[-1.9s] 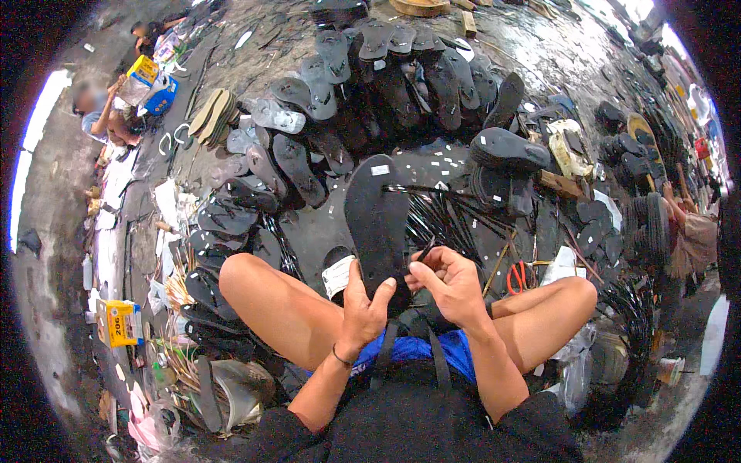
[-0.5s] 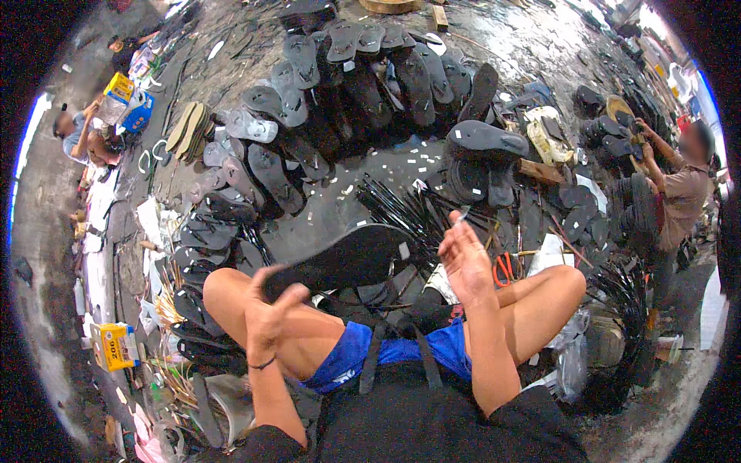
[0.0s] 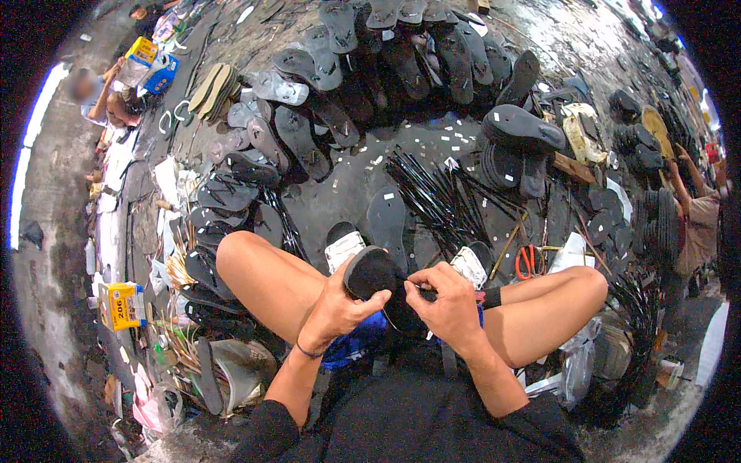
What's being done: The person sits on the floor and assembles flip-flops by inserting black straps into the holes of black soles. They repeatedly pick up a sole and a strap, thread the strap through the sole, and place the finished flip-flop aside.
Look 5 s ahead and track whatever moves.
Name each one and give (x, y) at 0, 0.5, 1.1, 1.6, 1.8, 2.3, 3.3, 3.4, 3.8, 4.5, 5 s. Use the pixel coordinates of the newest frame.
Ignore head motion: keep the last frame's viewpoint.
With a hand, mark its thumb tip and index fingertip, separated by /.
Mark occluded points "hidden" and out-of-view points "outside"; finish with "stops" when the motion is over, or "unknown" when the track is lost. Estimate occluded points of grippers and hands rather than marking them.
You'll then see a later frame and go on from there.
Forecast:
black flip-flop sole: (384, 289) (373, 249) (432, 281) (406, 267) (397, 263) (173, 238) (225, 196) stops
glossy black strap: (408, 285) (401, 242) (443, 242) (406, 217) (392, 216) (160, 231) (220, 192) stops
glossy black strap: hidden hidden hidden hidden hidden hidden (456, 188) (454, 175) (388, 222) (365, 216) (384, 226)
left hand: (388, 294)/(381, 260) (373, 265)/(357, 225) (411, 306)/(419, 288) (408, 282)/(395, 250) (395, 272)/(384, 246) (163, 243)/(142, 255) (333, 195)/(323, 179) (338, 190)/(330, 175) (349, 171)/(342, 156) (284, 173)/(279, 153) (363, 198)/(360, 179)
right hand: (410, 285)/(415, 278) (431, 267)/(448, 232) (463, 231)/(458, 217) (427, 299)/(425, 300) (419, 291)/(410, 289) (481, 205)/(482, 189) (458, 199)/(462, 196) (453, 186)/(454, 185) (411, 244)/(405, 240) (416, 249)/(415, 238) (400, 246)/(395, 233)

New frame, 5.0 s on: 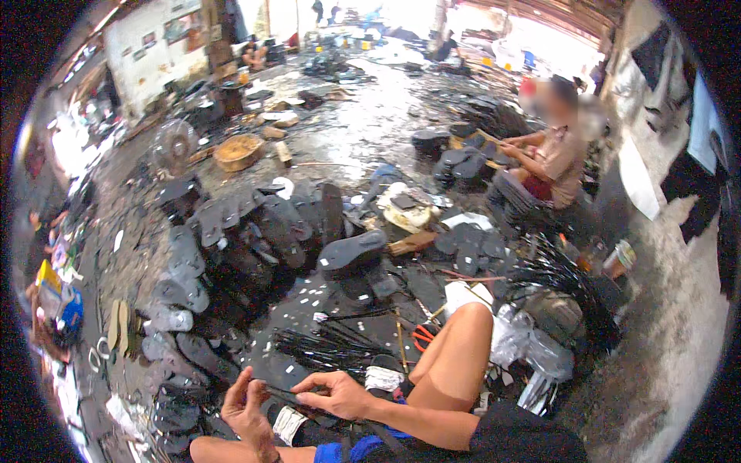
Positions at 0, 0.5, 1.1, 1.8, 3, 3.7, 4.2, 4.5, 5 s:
black flip-flop sole: (286, 377) (286, 377) (315, 390) (298, 412) (329, 400) (266, 391) (272, 379) (272, 376) (299, 393)
glossy black strap: (281, 392) (297, 356) (307, 361) (306, 399) (346, 394) (262, 355) (284, 348) (284, 344) (319, 346)
left hand: (257, 383)/(248, 371) (286, 368)/(285, 358) (302, 378)/(275, 374) (305, 417)/(288, 404) (333, 414)/(321, 394) (289, 411)/(268, 397) (302, 408)/(284, 398) (303, 408)/(282, 394) (314, 424)/(289, 403)
right hand: (300, 399)/(293, 393) (309, 375)/(303, 365) (311, 361)/(311, 355) (307, 402)/(309, 394) (342, 397)/(338, 392) (327, 405)/(328, 401) (309, 398)/(312, 392) (311, 400)/(312, 393) (319, 366)/(310, 348)

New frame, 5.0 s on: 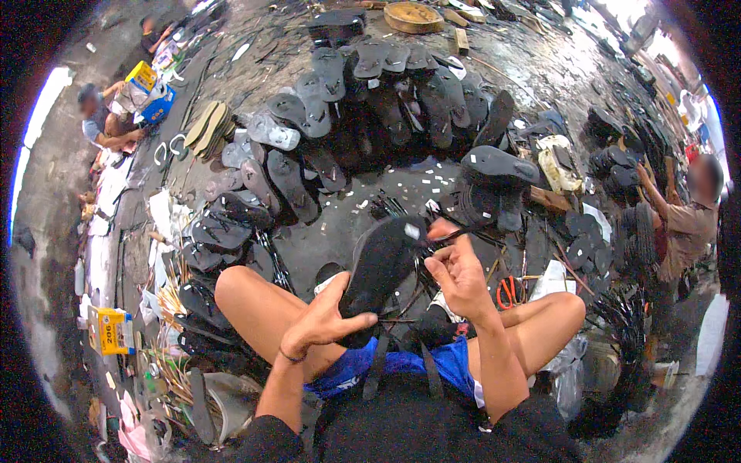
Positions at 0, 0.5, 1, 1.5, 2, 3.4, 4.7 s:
black flip-flop sole: (380, 272) (326, 281) (372, 319) (355, 294) (434, 316) (407, 314) (224, 231)
glossy black strap: (442, 240) (340, 313) (392, 316) (384, 286) (454, 287) (417, 282) (220, 227)
left hand: (376, 314)/(362, 277) (296, 281)/(287, 265) (373, 327)/(366, 297) (343, 292)/(323, 263) (386, 365)/(396, 354) (405, 337)/(403, 319) (379, 267)/(373, 248)
right hand: (429, 260)/(431, 236) (437, 261)/(432, 250) (392, 321)/(394, 314) (409, 318)/(422, 276) (446, 284)/(450, 272) (429, 277)/(430, 248) (432, 249)/(429, 253)

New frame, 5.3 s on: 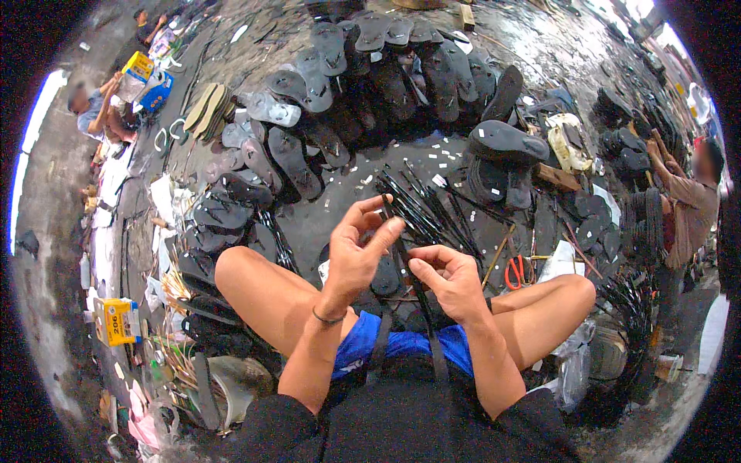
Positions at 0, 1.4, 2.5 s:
glossy black strap: (406, 260) (397, 217) (414, 247)
left hand: (397, 223)/(393, 205) (336, 216)/(330, 202) (397, 202)/(394, 191)
right hand: (413, 265)/(409, 255) (400, 234)/(397, 220) (401, 234)/(400, 221)

